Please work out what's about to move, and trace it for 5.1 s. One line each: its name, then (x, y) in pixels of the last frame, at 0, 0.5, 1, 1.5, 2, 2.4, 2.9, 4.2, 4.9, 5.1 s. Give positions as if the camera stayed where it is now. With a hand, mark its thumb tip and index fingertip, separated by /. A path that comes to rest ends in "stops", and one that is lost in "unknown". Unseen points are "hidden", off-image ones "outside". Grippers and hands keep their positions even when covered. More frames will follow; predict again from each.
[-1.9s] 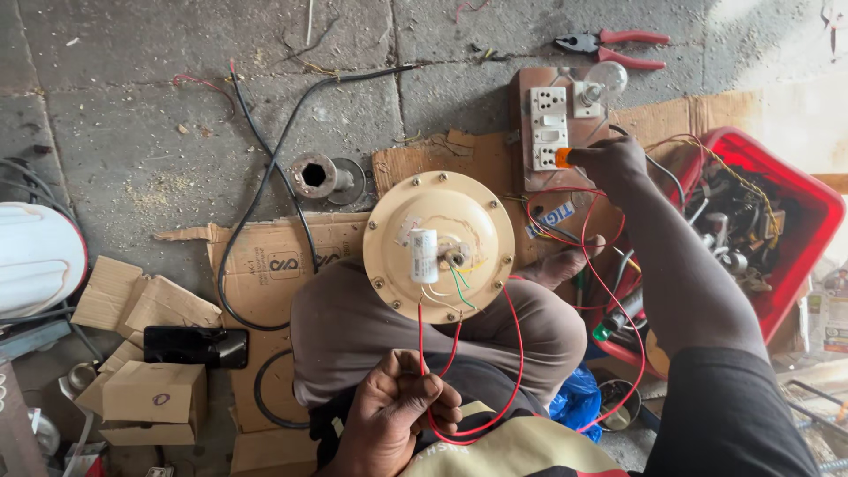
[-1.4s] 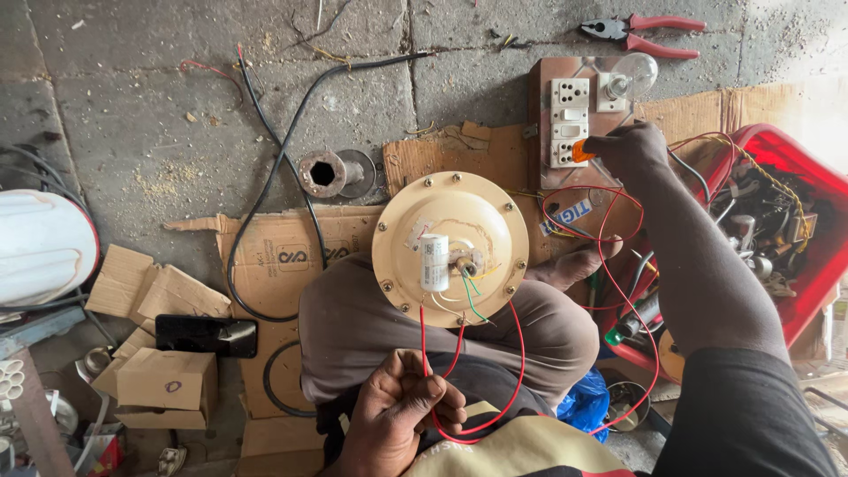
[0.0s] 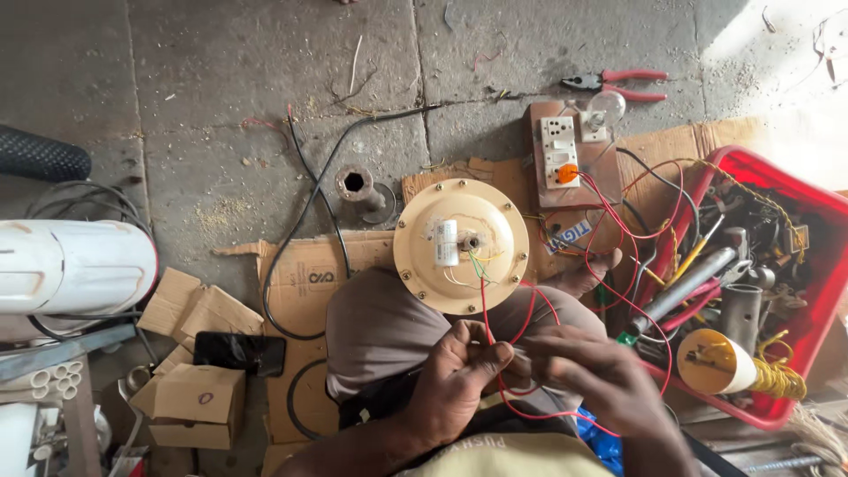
red test wires: (530, 415) (519, 457) (524, 456) (528, 454) (525, 451) (523, 448) (500, 426) (481, 357) (493, 359) (493, 359)
yellow screwdriver: hidden hidden hidden hidden hidden hidden hidden hidden (588, 262) (604, 272)
left hand: (505, 349)/(496, 343) (453, 359)/(452, 367) (457, 357)/(453, 370) (460, 356)/(456, 370) (458, 355)/(457, 368) (448, 353)/(446, 365) (396, 345)/(396, 357) (299, 381)/(297, 386) (440, 273)/(421, 264) (444, 267)/(437, 256)
right hand: (559, 368)/(539, 355) (565, 327)/(551, 324) (531, 313)/(523, 316) (527, 310)/(518, 310) (523, 318)/(516, 317) (530, 319)/(521, 316) (579, 288)/(573, 287) (503, 204)/(495, 203) (575, 269)/(575, 245) (571, 288)/(577, 281)

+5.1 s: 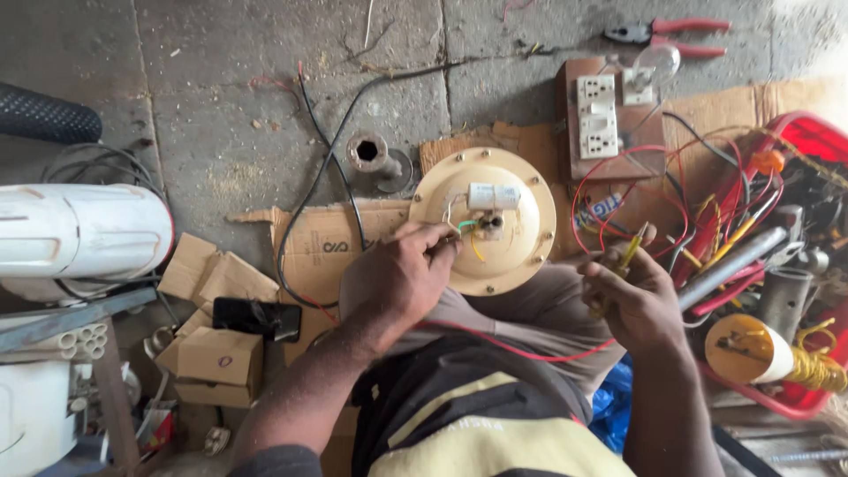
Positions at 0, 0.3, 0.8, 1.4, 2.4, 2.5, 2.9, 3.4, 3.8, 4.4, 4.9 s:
yellow screwdriver: (628, 254) (539, 260) (507, 249) (539, 291) (534, 265) (538, 262) (529, 265) (566, 265) (539, 264) (576, 258) (554, 269)
left hand: (461, 246)/(454, 233) (462, 248)/(456, 241) (483, 267)/(479, 265) (497, 263)/(504, 262) (483, 265)/(492, 259) (482, 261)/(494, 256) (483, 265)/(498, 245) (486, 266)/(494, 256) (483, 264)/(500, 245) (494, 265)/(497, 253) (497, 266)/(500, 254)
right hand: (592, 269)/(599, 262) (501, 267)/(508, 257) (479, 262)/(482, 256) (499, 286)/(506, 271) (502, 268)/(501, 276) (505, 263)/(501, 270) (502, 256)/(503, 264) (528, 260)/(523, 264) (502, 252)/(507, 256) (537, 250)/(527, 253) (512, 265)/(516, 257)

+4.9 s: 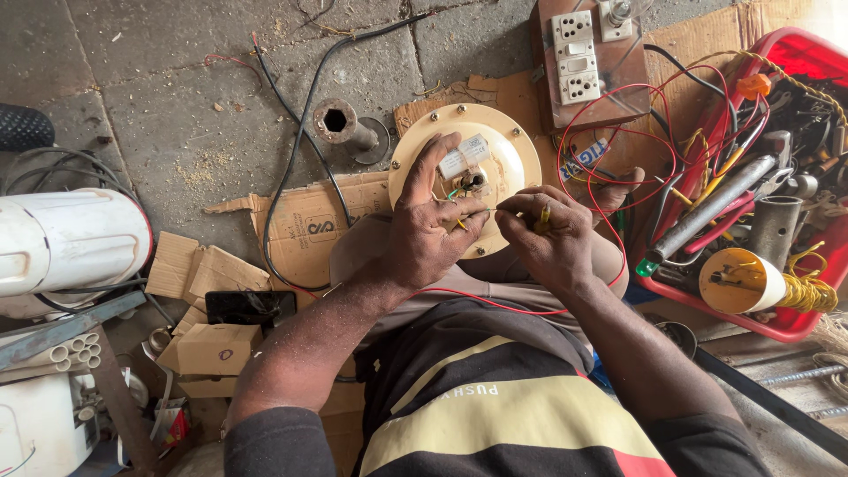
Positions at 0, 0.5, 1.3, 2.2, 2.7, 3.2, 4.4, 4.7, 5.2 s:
yellow screwdriver: (545, 216) (548, 211) (550, 202) (497, 190) (552, 202) (540, 205) (513, 221) (519, 222) (517, 213)
left hand: (486, 219)/(487, 207) (487, 217)/(490, 203) (487, 217)/(488, 201) (463, 220)/(467, 204) (480, 222)/(478, 207) (474, 219)/(486, 203) (463, 217)/(468, 204) stops
right hand: (501, 217)/(504, 209) (509, 206)/(509, 202) (512, 203)/(501, 206) (469, 197)/(473, 171) (509, 212)/(503, 208) (499, 215)/(496, 212) (536, 226)/(522, 219) (538, 213)/(523, 226) (535, 221)/(531, 220)

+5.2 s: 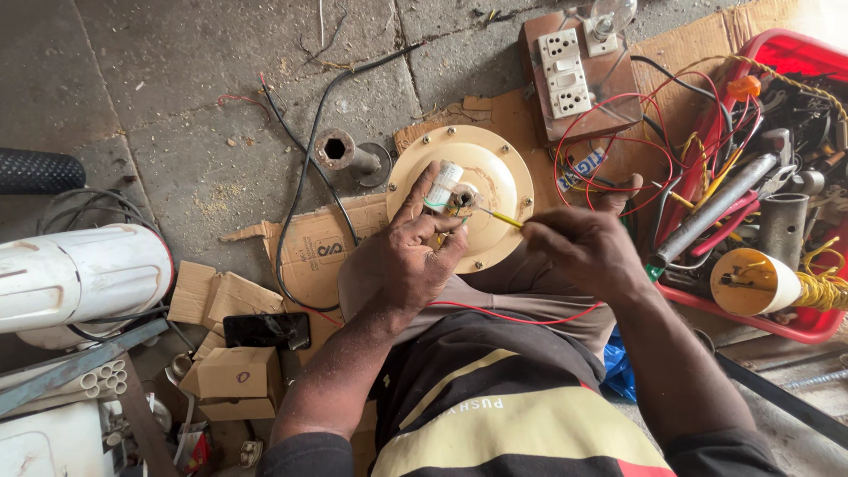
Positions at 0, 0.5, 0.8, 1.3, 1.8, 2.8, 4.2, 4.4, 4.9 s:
yellow screwdriver: (517, 224) (532, 224) (535, 220) (541, 223) (535, 217) (533, 222) (528, 237) (534, 241) (499, 237)
left hand: (463, 232)/(464, 224) (467, 229)/(467, 222) (471, 227)/(470, 220) (477, 224)/(477, 217) (481, 221)/(482, 212) (484, 222)/(485, 215) (484, 219)/(480, 210) (474, 221)/(467, 205) (465, 220)/(460, 201)
right hand: (534, 231)/(531, 231) (531, 228)/(537, 213) (542, 233)/(546, 221) (554, 217)/(547, 230) (550, 226)/(548, 225) (548, 228)/(547, 229) (540, 235)/(533, 241) (529, 240)/(533, 223) (507, 239)/(500, 245)

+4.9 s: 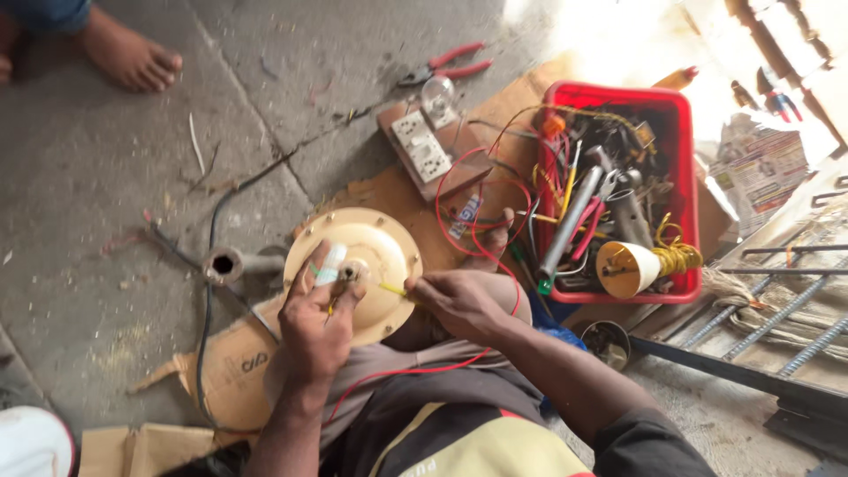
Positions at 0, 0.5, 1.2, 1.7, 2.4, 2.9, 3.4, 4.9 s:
cream ceiling fan motor: (354, 276) (353, 276) (348, 278) (352, 277) (356, 273) (353, 278) (361, 269) (400, 363)
yellow screwdriver: (401, 293) (404, 293) (388, 289) (402, 286) (407, 281) (424, 303) (421, 235) (405, 250)
left hand: (361, 287)/(352, 271) (360, 290)/(351, 273) (352, 291)/(344, 276) (358, 289)/(350, 272) (364, 283)/(359, 268) (369, 291)/(358, 280) (384, 262)/(330, 228) (357, 305)/(358, 282)
right hand: (408, 292)/(405, 300) (404, 304)/(402, 295) (396, 295)/(397, 290) (408, 296)/(407, 280) (413, 293)/(412, 276) (430, 312)/(423, 296) (404, 225)/(385, 236) (387, 275)/(384, 270)

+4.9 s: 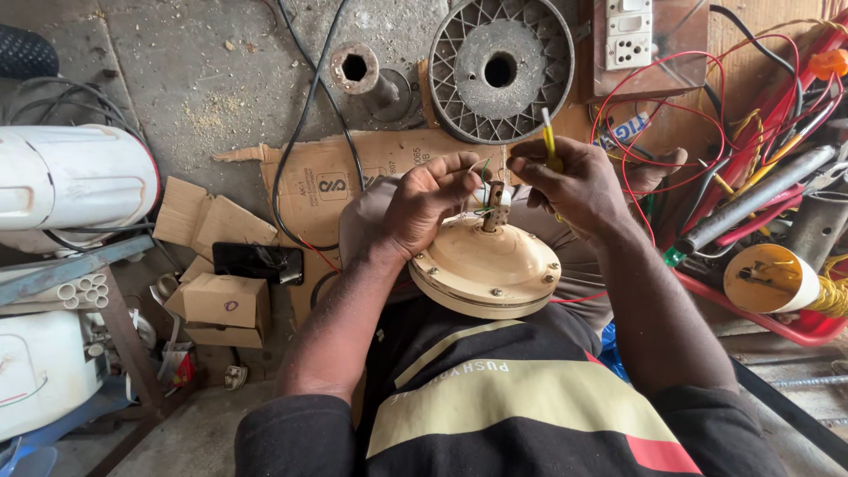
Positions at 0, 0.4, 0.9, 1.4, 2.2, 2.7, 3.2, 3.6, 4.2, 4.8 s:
yellow screwdriver: (551, 150) (507, 156) (514, 163) (500, 221) (533, 217) (529, 227) (535, 231) (547, 256) (538, 214) (571, 208)
left hand: (474, 186)/(478, 160) (480, 193)/(484, 165) (472, 185)/(479, 180) (470, 194)/(471, 190) (486, 217)/(485, 203) (490, 219)/(494, 213) (506, 254)/(495, 184) (502, 223)/(500, 184) (503, 234)/(512, 215) (511, 224)/(512, 213)
right hand: (518, 169)/(513, 159) (488, 172)/(495, 165) (496, 184)/(500, 175) (499, 234)/(495, 201) (506, 228)/(503, 208) (512, 238)/(514, 218) (517, 245)/(523, 231) (528, 263)/(533, 250) (527, 232)/(526, 235) (550, 223)/(543, 214)

